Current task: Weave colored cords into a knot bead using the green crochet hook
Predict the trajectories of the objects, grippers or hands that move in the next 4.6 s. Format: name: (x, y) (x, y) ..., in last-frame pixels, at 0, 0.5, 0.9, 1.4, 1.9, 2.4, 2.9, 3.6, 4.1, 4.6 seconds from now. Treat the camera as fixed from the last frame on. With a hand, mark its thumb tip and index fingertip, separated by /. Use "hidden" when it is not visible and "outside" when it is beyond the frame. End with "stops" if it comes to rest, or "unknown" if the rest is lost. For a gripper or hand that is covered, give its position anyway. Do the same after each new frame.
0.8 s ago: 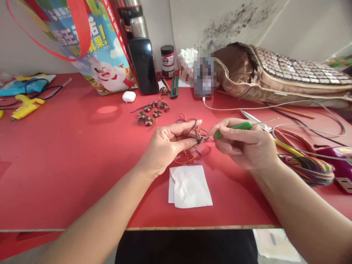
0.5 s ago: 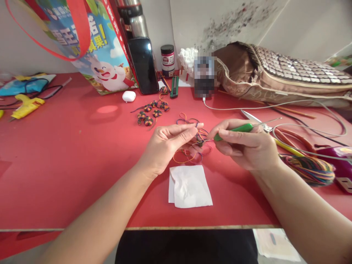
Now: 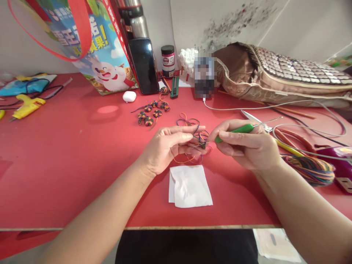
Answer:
green crochet hook: (245, 129) (244, 129) (246, 127) (240, 126) (240, 129) (222, 154) (220, 153) (237, 146) (260, 133) (241, 131)
knot bead with loose colored cords: (202, 144) (203, 146) (207, 143) (200, 138) (196, 131) (196, 133) (196, 133) (187, 129) (188, 143) (194, 138)
left hand: (200, 136)/(206, 130) (205, 142)/(205, 131) (209, 143)/(208, 127) (208, 138)/(201, 120) (202, 129)/(191, 110) (199, 127)/(185, 107) (203, 130)/(191, 108) (191, 127)/(185, 108) (192, 143)/(195, 124) (199, 139)/(197, 118)
right hand: (217, 133)/(218, 141) (214, 134)/(216, 141) (220, 129)/(217, 136) (214, 125)/(210, 133) (213, 123)/(206, 127) (203, 140)/(193, 129) (203, 139)/(193, 128) (214, 137)/(201, 127) (233, 125)/(220, 135) (220, 121)/(208, 127)

